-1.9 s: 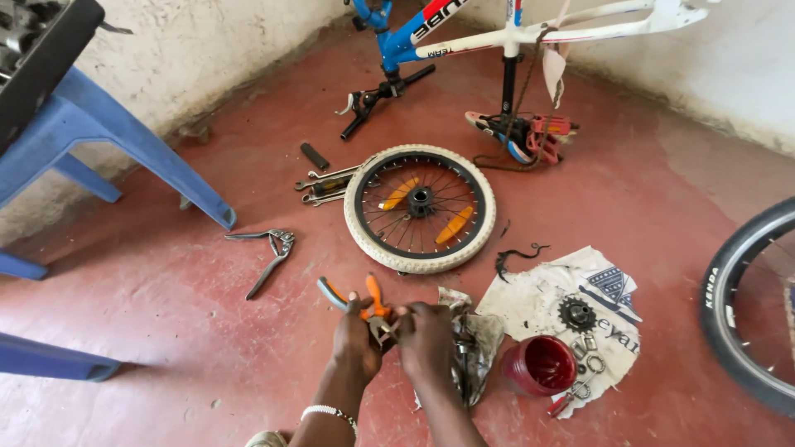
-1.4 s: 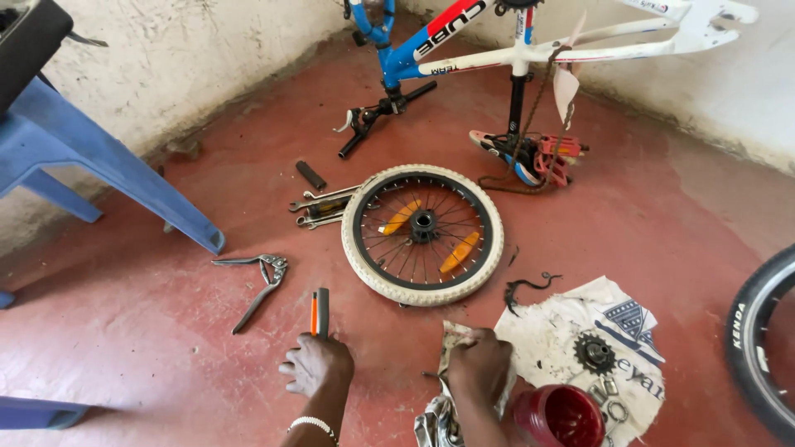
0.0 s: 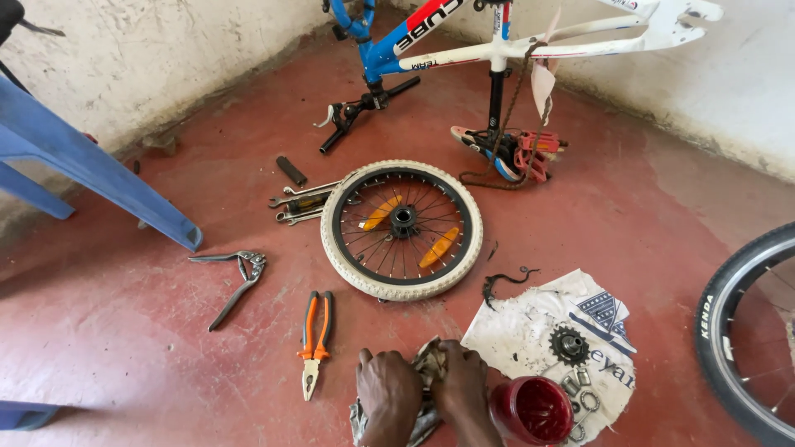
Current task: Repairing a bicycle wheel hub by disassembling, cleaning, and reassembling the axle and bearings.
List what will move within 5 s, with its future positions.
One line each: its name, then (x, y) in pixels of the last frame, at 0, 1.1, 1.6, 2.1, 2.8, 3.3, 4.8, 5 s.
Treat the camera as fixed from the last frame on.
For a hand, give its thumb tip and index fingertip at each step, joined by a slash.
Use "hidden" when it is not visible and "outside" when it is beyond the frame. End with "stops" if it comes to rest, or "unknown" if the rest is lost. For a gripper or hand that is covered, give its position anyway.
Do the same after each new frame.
small detached white-tyred wheel: (401, 228) (401, 228) (401, 228) (401, 228) (401, 179) (526, 160) (719, 73) outside
metal axle with brake arm: hidden (430, 336) (505, 305) (519, 358) stops
greasy grey rag: (416, 389) (445, 371) hidden hidden (438, 346) (671, 217) outside outside
left hand: (401, 371)/(400, 374) (382, 333)/(377, 327) (451, 293)/(466, 310) (429, 295)/(424, 310) (369, 177)/(363, 188) (426, 35)/(408, 119) outside/(530, 32) outside/(579, 7)
right hand: (434, 379)/(441, 348) (478, 392)/(469, 380) unknown

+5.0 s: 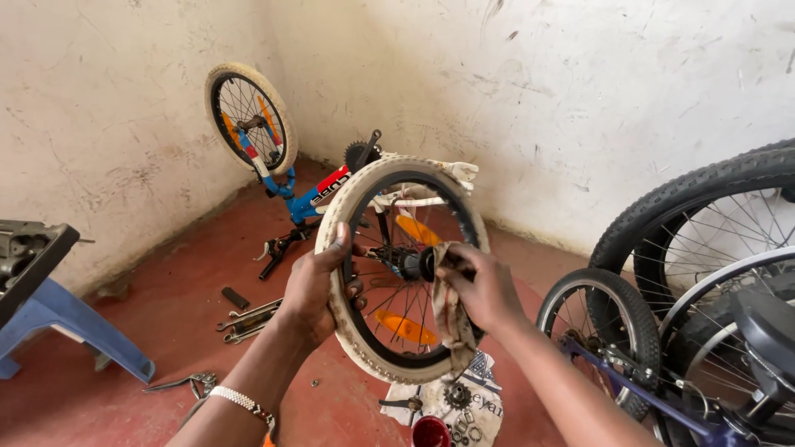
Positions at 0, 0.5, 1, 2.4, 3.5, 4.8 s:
small detached white-tyred wheel: (404, 267) (407, 265) (405, 269) (450, 289) (373, 262) (415, 267)
greasy grey rag: (452, 304) (450, 314) (456, 333) (455, 305) (447, 295) (418, 306)
left hand: (345, 228)/(359, 253) (365, 229)/(371, 253) (361, 223)/(373, 250) (447, 298)/(425, 281) (387, 264)/(393, 278) (395, 262)/(387, 262)
right hand: (439, 270)/(446, 253) (451, 265)/(460, 265) (434, 281)/(430, 286) (465, 261)/(444, 262) (422, 261)/(419, 243) (441, 259)/(425, 259)

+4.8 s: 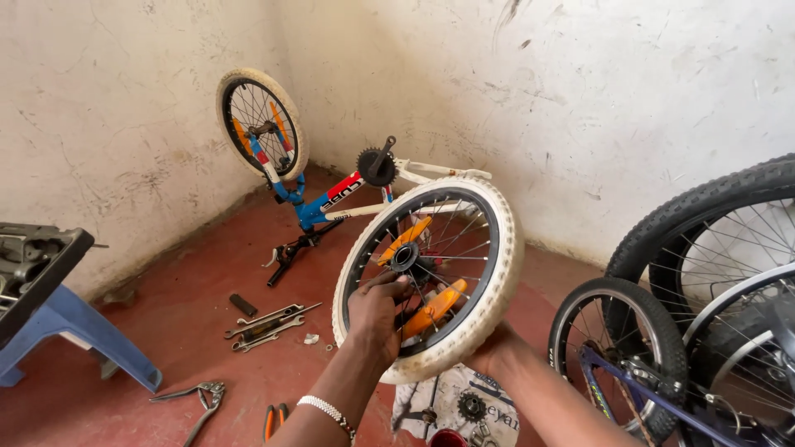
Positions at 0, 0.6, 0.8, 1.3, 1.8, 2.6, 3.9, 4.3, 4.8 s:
small detached white-tyred wheel: (426, 276) (445, 283) (445, 283) (448, 284) (455, 289) (444, 292) (362, 362) (368, 353) (363, 358)
greasy grey rag: (429, 317) (441, 329) (440, 329) (439, 327) (447, 321) (437, 327) (463, 350) (444, 336) (444, 336)
red grease jar: (447, 440) (447, 440) (447, 440) (447, 440) (447, 440) (447, 440) (447, 440) (447, 440) outside
left hand: (407, 272)/(398, 271) (421, 276)/(417, 275) (421, 276)/(416, 276) (423, 276)/(417, 277) (417, 293)/(425, 281) (422, 300)/(415, 291) (372, 344)/(348, 353) (368, 343)/(353, 346) (365, 345)/(362, 350)
right hand: (453, 268)/(436, 269) (474, 267)/(444, 286) (471, 256)/(438, 282) (462, 270)/(434, 286) (452, 275)/(433, 296) (477, 304)/(467, 289) (461, 311)/(465, 304) (434, 363)/(442, 355) outside/(423, 426)

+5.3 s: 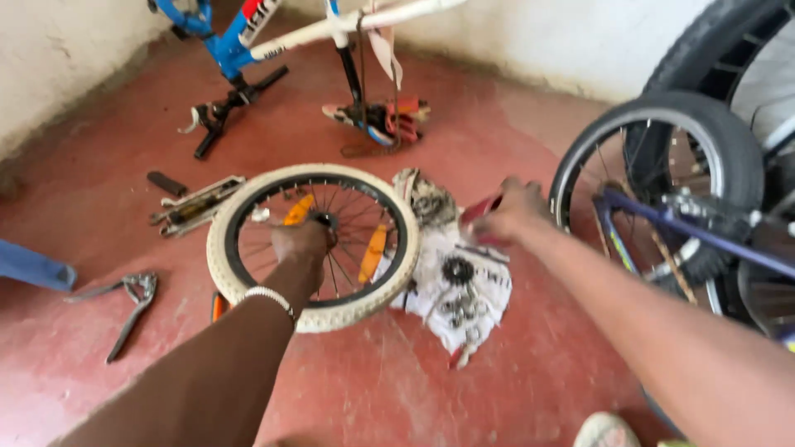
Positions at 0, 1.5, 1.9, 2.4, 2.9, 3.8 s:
small detached white-tyred wheel: (314, 243) (301, 283) (299, 291) stops
red grease jar: (482, 217) (520, 259) stops
left hand: (318, 229)/(316, 230) (281, 280)/(273, 285) (287, 288)/(276, 287) (293, 288)/(299, 286) (328, 278)/(310, 272) (409, 309)/(407, 293)
right hand: (472, 229)/(502, 195) (461, 305)/(458, 301) (461, 320)/(454, 314) (459, 313)/(458, 298) (474, 292)/(471, 289) (464, 312)/(464, 308)

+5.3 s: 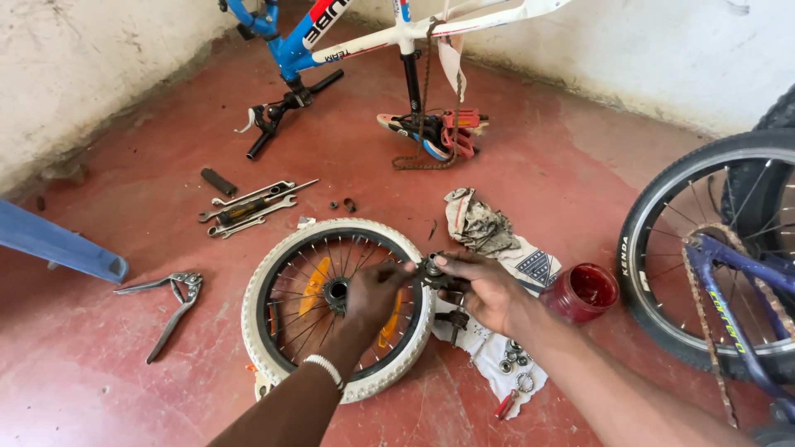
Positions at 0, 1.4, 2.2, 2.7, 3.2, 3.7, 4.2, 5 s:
small detached white-tyred wheel: (338, 307) (459, 252) (480, 258) (477, 251) (446, 245) (421, 199) (425, 214) (445, 214)
black toothed sprocket: (434, 269) (470, 222) (484, 218) (488, 214) (569, 165) (513, 192) (480, 197) (499, 210)
left hand: (408, 270)/(401, 272) (472, 256)/(419, 200) (495, 253)/(440, 207) (477, 232)/(441, 204) (455, 237)/(406, 203) (418, 197)/(408, 211) (421, 203)/(410, 201) (386, 276)/(380, 254)
right hand: (439, 262)/(443, 255) (490, 238)/(481, 205) (495, 225)/(484, 205) (474, 221)/(480, 191) (532, 176)/(553, 154) (494, 207)/(513, 165) (474, 232)/(482, 169) (496, 184)/(501, 209)

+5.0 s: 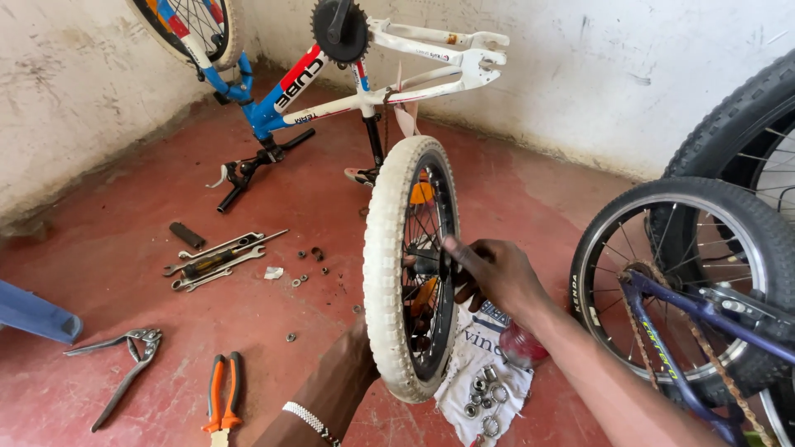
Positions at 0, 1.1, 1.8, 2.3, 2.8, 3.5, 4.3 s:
small detached white-tyred wheel: (412, 267) (400, 263) (448, 286) (431, 280) (414, 275) (395, 279) (379, 295)
black toothed sprocket: (457, 264) (462, 254) (466, 275) (474, 280) (443, 271) (435, 268) (422, 276)
left hand: (360, 330)/(354, 308) (421, 303)/(416, 267) (433, 288)/(391, 279) (405, 284)/(424, 296) (400, 280)/(414, 292) (386, 294)/(395, 283) (341, 339)/(351, 333)
right hand: (451, 242)/(461, 262) (456, 272)/(457, 237) (469, 297)/(456, 268) (448, 304)/(447, 254) (429, 300)/(441, 246) (425, 289)/(430, 235) (412, 307)/(409, 247)

